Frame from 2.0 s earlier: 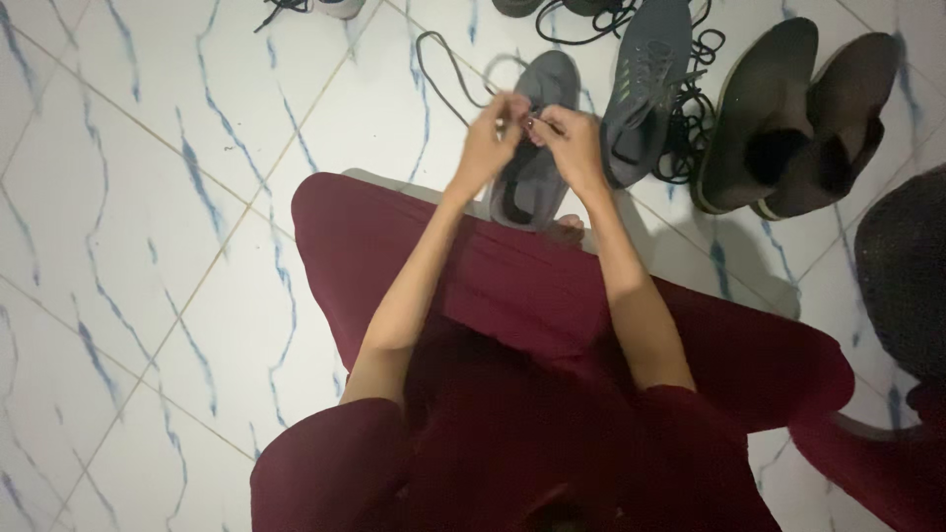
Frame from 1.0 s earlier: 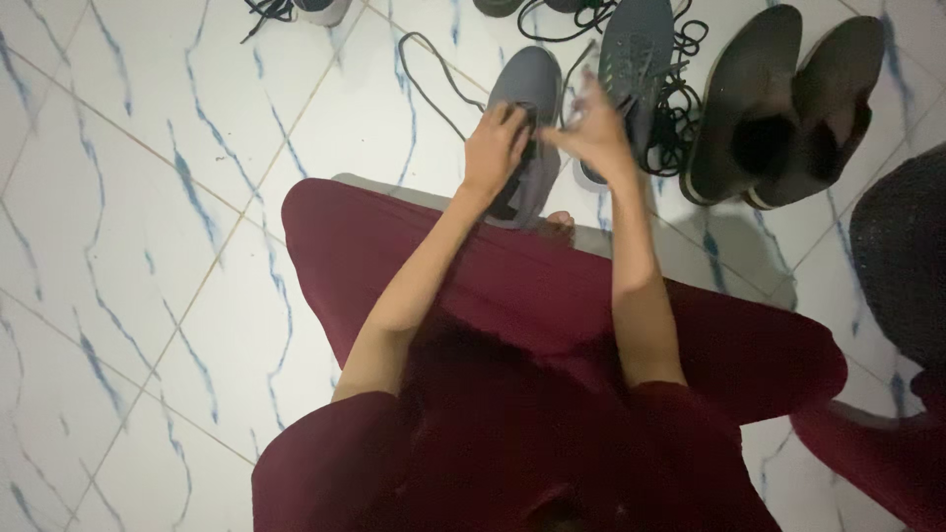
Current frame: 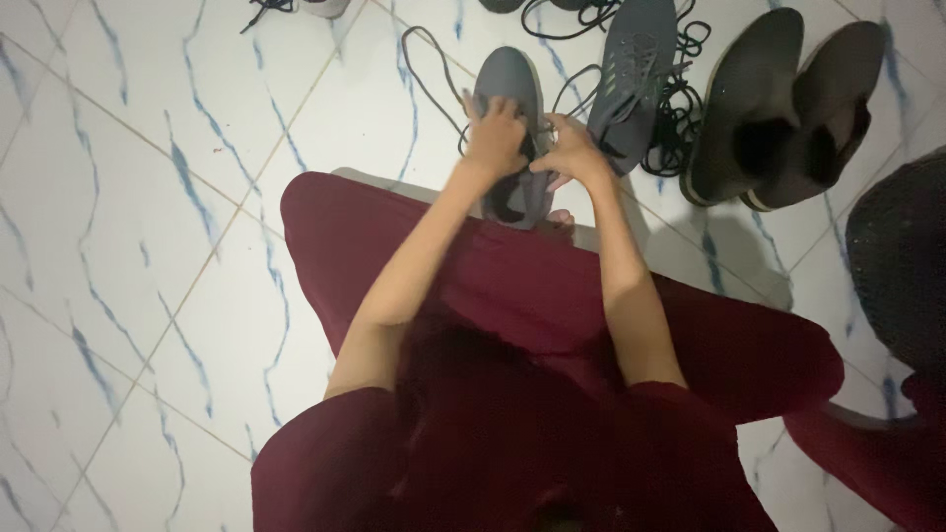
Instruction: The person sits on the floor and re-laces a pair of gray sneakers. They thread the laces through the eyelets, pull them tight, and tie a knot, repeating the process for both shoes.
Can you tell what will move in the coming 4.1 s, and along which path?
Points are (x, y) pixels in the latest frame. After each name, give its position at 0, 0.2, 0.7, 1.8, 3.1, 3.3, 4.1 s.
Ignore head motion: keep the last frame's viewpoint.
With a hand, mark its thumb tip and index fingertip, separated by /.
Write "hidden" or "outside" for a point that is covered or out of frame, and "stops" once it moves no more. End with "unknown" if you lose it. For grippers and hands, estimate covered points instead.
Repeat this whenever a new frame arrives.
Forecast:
left hand: (517, 159)/(523, 121) (516, 138)/(523, 133) (373, 26)/(386, 25) (426, 89)/(438, 77) (508, 138)/(503, 133) stops
right hand: (535, 172)/(544, 118) (536, 171)/(549, 116) (535, 168)/(550, 124) (527, 160)/(537, 119) (538, 127)/(534, 117) stops

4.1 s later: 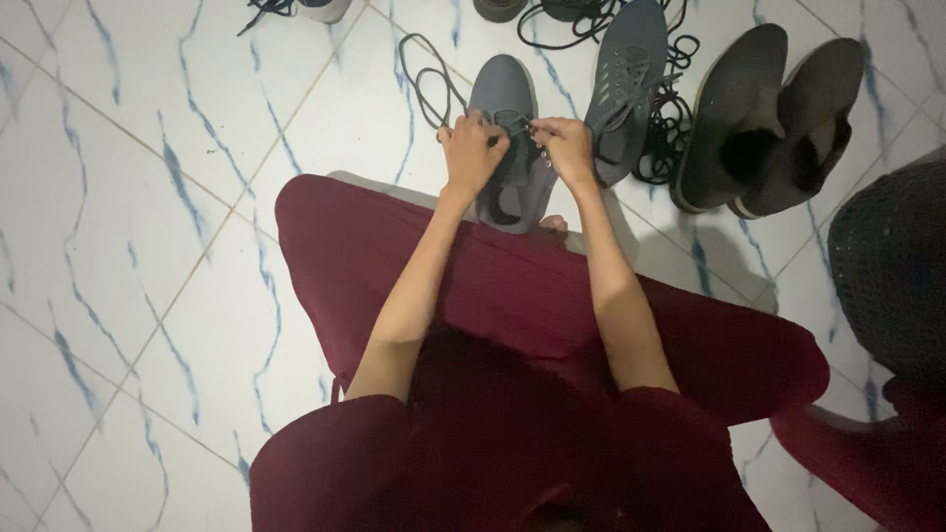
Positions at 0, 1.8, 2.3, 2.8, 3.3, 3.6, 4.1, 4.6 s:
dark gray shoelace: (439, 98) (564, 140) (511, 121) (513, 120) (476, 125) (492, 129) stops
left hand: (505, 141)/(504, 137) (480, 139)/(477, 128) (491, 112)/(498, 114) (470, 105)/(477, 103) (508, 153)/(496, 133) (487, 139)/(488, 133) stops
right hand: (537, 134)/(533, 122) outside (552, 133)/(553, 132) (562, 129)/(560, 128) (537, 135)/(524, 117) (526, 129)/(521, 115) (515, 130)/(520, 122) (521, 132)/(518, 123)

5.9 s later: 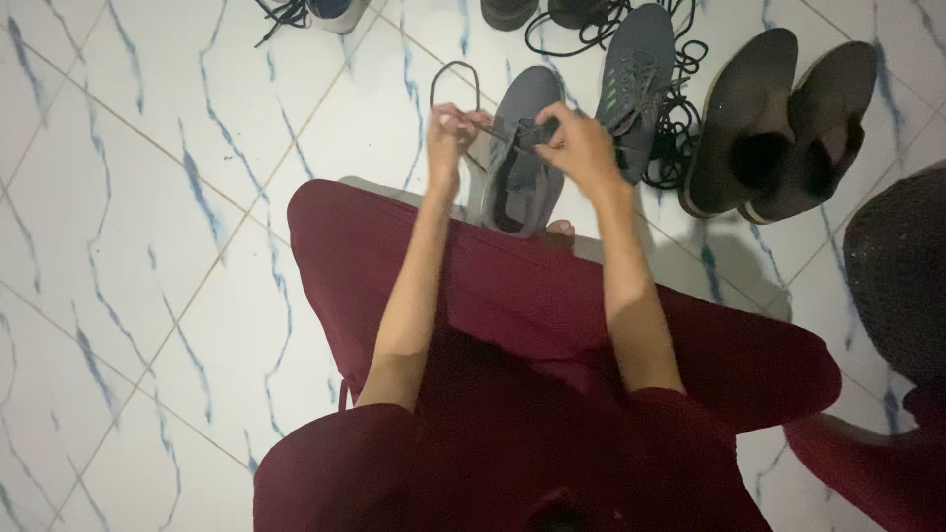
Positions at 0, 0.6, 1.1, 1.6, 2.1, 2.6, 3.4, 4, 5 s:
dark gray shoelace: (488, 130) (446, 131) (440, 143) (486, 129) (477, 114) (444, 106) (441, 160) (460, 167) (459, 169)
left hand: (460, 123)/(462, 114) (180, 65)/(178, 61) (262, 105)/(263, 84) (492, 126)/(483, 131) (466, 91)/(471, 98) (222, 20)/(270, 11) (281, 58)/(241, 5) (523, 147)/(522, 145) (525, 152)/(525, 148)
right hand: (539, 150)/(542, 123) (573, 153)/(582, 143) (561, 144)/(572, 138) (529, 156)/(549, 149) (532, 157)/(550, 141) (538, 165)/(549, 146) (541, 167)/(548, 144) (563, 163)/(550, 151) (552, 155)/(550, 151)

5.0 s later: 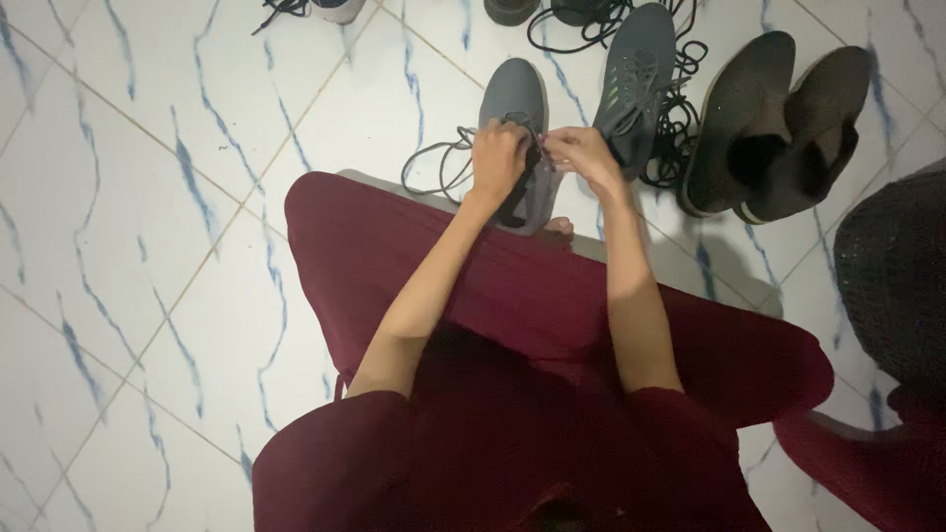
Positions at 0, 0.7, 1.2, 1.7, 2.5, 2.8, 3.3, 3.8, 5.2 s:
dark gray shoelace: (455, 157) (556, 135) (557, 143) (553, 150) (500, 143) (497, 143) (485, 138) (451, 135) (490, 107)
left hand: (523, 141)/(524, 137) (462, 135)/(468, 118) (467, 138)/(465, 141) (452, 139)/(442, 133) (480, 159)/(488, 155) (483, 156)/(488, 152) (443, 111)/(453, 111) (166, 48)/(170, 30) outside/(395, 6)
right hand: (549, 145)/(547, 141) (790, 94)/(772, 93) unknown

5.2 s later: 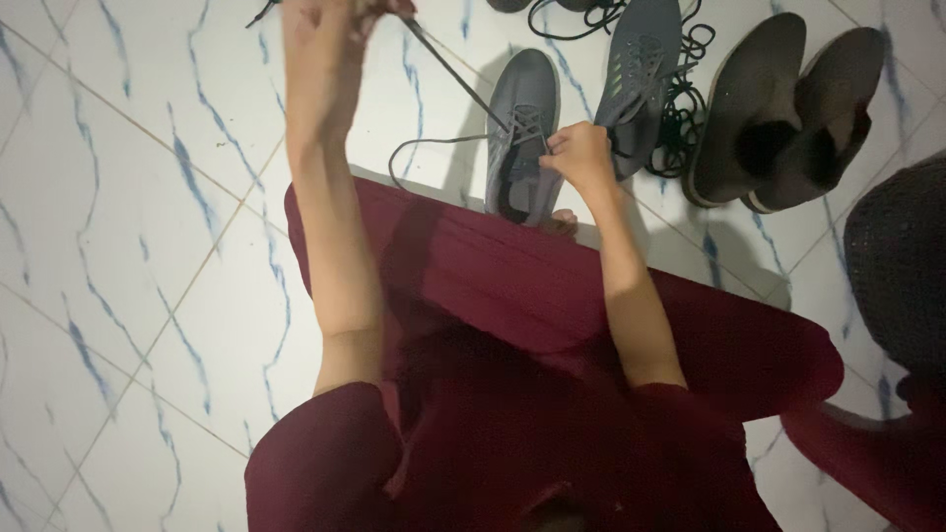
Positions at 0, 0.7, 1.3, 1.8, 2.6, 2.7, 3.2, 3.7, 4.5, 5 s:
dark gray shoelace: (480, 103) (505, 131) (462, 143) (457, 142) (557, 143) (562, 144) (571, 149) (555, 144) (511, 142) (510, 141)
left hand: outside/(380, 2) (513, 100)/(520, 100) (530, 145)/(531, 145) (531, 144)/(535, 138) (467, 148)/(472, 143) (474, 149)/(475, 132) (499, 147)/(497, 124) (470, 143)/(473, 138) (492, 151)/(497, 149) (495, 148)/(497, 147)
right hand: (543, 162)/(552, 143) (568, 154)/(558, 144) (578, 151)/(560, 141) (559, 140)/(556, 142) (898, 144)/(894, 114) (908, 143)/(907, 102) (864, 99)/(887, 66) (905, 152)/(911, 123) (528, 141)/(528, 135) (523, 148)/(525, 141)

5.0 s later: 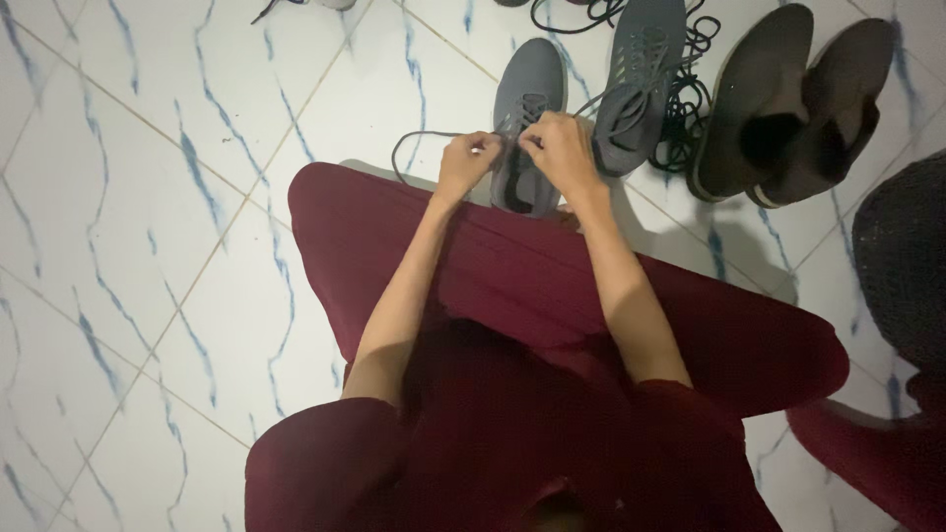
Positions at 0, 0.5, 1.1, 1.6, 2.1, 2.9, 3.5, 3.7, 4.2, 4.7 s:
dark gray shoelace: (510, 136) (483, 124) (448, 133) (506, 126) (490, 103) (466, 137) (461, 166) (462, 166) (463, 165) (466, 160)
left hand: (495, 143)/(498, 142) (426, 83)/(439, 81) (333, 72)/(337, 77) (502, 131)/(502, 130) (422, 40)/(443, 56) (448, 52)/(459, 32) (534, 139)/(530, 135) stops
right hand: (522, 143)/(525, 136) (541, 143)/(561, 113) (551, 142)/(565, 135) (547, 143)/(562, 135) (549, 161)/(563, 137) (562, 151)/(566, 137) (582, 145)/(567, 138) (577, 145)/(567, 138) (580, 143)/(566, 136) (567, 140)/(562, 137)

